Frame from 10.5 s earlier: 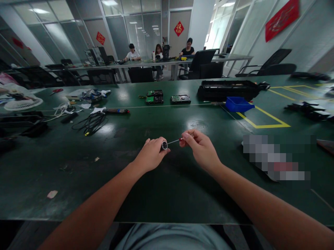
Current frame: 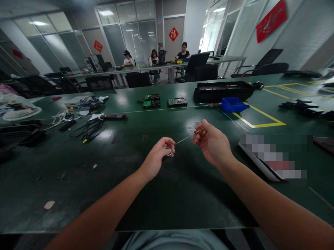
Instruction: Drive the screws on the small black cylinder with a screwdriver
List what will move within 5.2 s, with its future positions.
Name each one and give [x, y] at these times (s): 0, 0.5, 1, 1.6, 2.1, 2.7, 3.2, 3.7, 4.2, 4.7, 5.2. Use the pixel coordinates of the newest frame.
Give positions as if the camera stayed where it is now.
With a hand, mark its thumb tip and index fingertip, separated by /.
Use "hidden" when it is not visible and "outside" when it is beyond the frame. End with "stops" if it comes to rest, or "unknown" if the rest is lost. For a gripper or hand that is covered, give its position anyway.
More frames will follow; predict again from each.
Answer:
small screwdriver with red handle: [194, 133] [188, 140] [186, 140] [184, 142] [184, 138] [187, 135] [188, 139] [188, 138] [185, 140] stops
small black cylinder: [168, 151] [167, 149] [167, 148] [165, 148] [165, 147] [165, 147] [165, 148] [164, 147] [164, 147] [165, 148] [161, 141]
left hand: [172, 154]/[175, 145] [175, 156]/[176, 142] [172, 154]/[173, 143] [169, 153]/[172, 142] [170, 152]/[171, 141] [169, 152]/[171, 140] [169, 152]/[172, 142] [168, 152]/[171, 141] [168, 152]/[171, 141] [169, 153]/[172, 143] [165, 144]/[164, 136]
right hand: [202, 119]/[198, 129] [193, 131]/[189, 137] [188, 134]/[188, 139] [187, 136]/[183, 139] [191, 129]/[185, 134] [195, 127]/[189, 131] [193, 131]/[189, 135] [193, 132]/[189, 134] [189, 136]/[186, 136] [187, 138]/[184, 139] [186, 135]/[184, 137]

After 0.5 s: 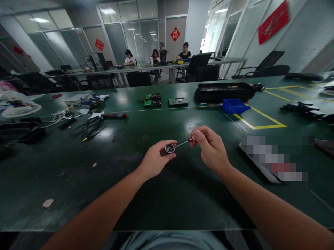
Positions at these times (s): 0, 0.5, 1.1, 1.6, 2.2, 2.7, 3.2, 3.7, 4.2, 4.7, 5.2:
small black cylinder: [168, 149] [168, 148] [166, 148] [166, 147] [166, 147] [166, 148] [165, 147] [165, 147] [166, 148] [162, 141] [165, 149]
left hand: [176, 156]/[177, 142] [173, 154]/[174, 143] [170, 153]/[173, 142] [171, 152]/[172, 141] [170, 152]/[173, 141] [169, 152]/[173, 142] [169, 152]/[172, 141] [169, 152]/[172, 141] [169, 153]/[173, 143] [166, 144]/[166, 136] [172, 152]/[172, 146]
right hand: [195, 131]/[191, 137] [190, 134]/[189, 139] [189, 136]/[185, 139] [193, 130]/[187, 134] [197, 128]/[191, 132] [196, 132]/[191, 135] [196, 132]/[191, 134] [191, 136]/[188, 137] [189, 139]/[186, 139] [188, 136]/[185, 137] [189, 135]/[186, 137]

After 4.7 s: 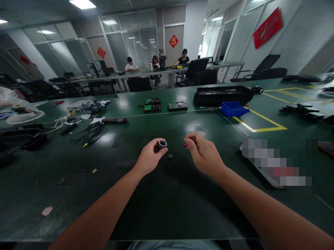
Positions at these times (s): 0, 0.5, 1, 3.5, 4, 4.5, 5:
small black cylinder: [161, 145] [165, 153] [163, 152] hidden hidden hidden hidden
small black cylinder: hidden hidden hidden hidden [122, 140] [166, 156] [166, 155]
left hand: [166, 149]/[165, 140] [172, 156]/[172, 150] [168, 155]/[168, 153] unknown
right hand: [186, 140]/[184, 142] [187, 140]/[184, 141] [186, 141]/[184, 142] [183, 142]/[181, 145] [183, 142]/[180, 145] [195, 134]/[189, 138] [191, 138]/[188, 140]

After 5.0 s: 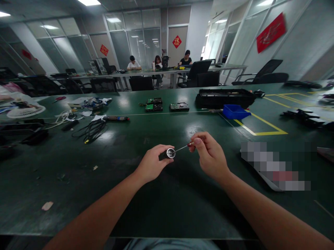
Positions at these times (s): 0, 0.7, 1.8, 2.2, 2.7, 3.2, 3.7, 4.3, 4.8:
right hand: [194, 139]/[190, 140] [192, 138]/[190, 141] [187, 146]/[185, 146] [189, 142]/[184, 142] [191, 136]/[187, 139] [195, 133]/[190, 137] [189, 143]/[186, 142] [185, 145]/[184, 144] [186, 145]/[184, 145]

